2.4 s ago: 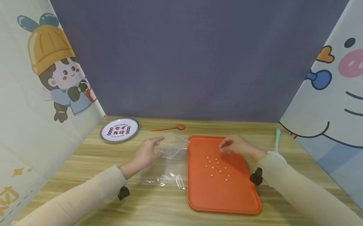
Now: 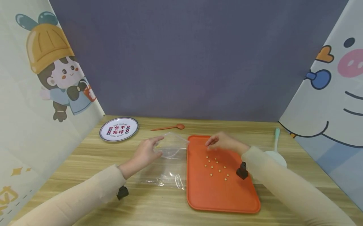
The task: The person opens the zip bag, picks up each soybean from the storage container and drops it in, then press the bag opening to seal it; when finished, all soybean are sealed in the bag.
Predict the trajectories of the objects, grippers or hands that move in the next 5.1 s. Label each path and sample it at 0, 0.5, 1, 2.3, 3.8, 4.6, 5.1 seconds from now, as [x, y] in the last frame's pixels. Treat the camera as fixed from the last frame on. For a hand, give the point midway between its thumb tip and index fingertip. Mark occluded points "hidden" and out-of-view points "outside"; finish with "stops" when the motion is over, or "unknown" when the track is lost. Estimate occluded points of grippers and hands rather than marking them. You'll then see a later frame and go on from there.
soybean: [207, 157] [207, 157] [207, 156] [173, 135] hidden hidden hidden
soybean: [216, 159] [216, 159] [216, 159] [216, 159] [216, 159] [215, 156] [200, 137]
right hand: [208, 148] [209, 157] [209, 156] [174, 136] [216, 155] [217, 156] [201, 138]

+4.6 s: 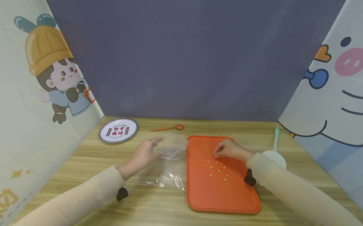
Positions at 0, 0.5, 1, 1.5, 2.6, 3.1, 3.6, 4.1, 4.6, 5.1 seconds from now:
soybean: [214, 156] [199, 138] [174, 136] [175, 135] hidden hidden hidden hidden hidden hidden
soybean: [217, 163] [217, 163] [217, 163] [217, 163] [217, 163] [217, 163] [217, 162] [216, 153] [198, 137] [177, 134]
right hand: [216, 156] [200, 139] [174, 138] [176, 136] [212, 144] [219, 160] [219, 164] [218, 153] [199, 138] [178, 135]

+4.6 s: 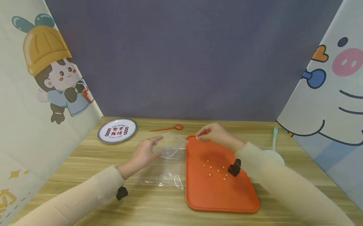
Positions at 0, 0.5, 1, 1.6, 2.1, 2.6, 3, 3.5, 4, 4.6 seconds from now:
soybean: [197, 137] [176, 134] [175, 134] hidden hidden hidden hidden hidden hidden hidden
soybean: [208, 161] [208, 161] [208, 161] [208, 161] [208, 161] [208, 161] [207, 160] [208, 156] [200, 139] [178, 132]
right hand: [198, 138] [177, 135] [176, 135] [196, 139] [207, 153] [210, 162] [209, 163] [210, 157] [200, 140] [179, 134]

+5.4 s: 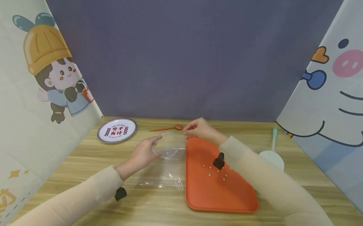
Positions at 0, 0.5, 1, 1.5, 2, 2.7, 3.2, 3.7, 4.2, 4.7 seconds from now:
soybean: [223, 168] [223, 168] [223, 168] [223, 168] [223, 167] [214, 145] [191, 134] [172, 134] hidden hidden
right hand: [185, 133] [203, 137] [220, 150] [226, 166] [225, 169] [216, 145] [192, 134] [173, 135] [183, 134] [201, 147]

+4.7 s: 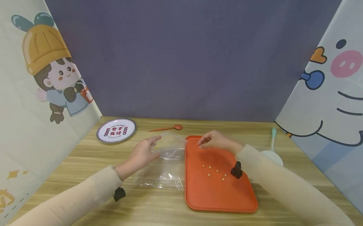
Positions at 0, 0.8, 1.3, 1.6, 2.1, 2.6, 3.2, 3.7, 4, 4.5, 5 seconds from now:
soybean: [203, 166] [203, 166] [203, 166] [202, 161] [186, 139] [173, 134] hidden hidden hidden hidden hidden
right hand: [200, 147] [205, 168] [205, 168] [204, 161] [188, 140] [174, 136] [181, 135] [201, 147] [209, 157] [211, 168] [211, 168]

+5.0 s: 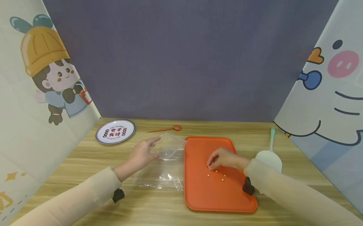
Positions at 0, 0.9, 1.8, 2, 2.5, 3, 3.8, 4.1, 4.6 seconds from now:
soybean: [208, 166] [187, 138] [173, 134] hidden hidden hidden hidden hidden hidden
soybean: [217, 171] [217, 171] [217, 171] [217, 171] [217, 171] [217, 171] [217, 171] [216, 170] [213, 162]
right hand: [210, 169] [187, 139] [175, 135] [180, 136] [199, 142] [214, 154] [219, 171] [218, 173] [215, 164]

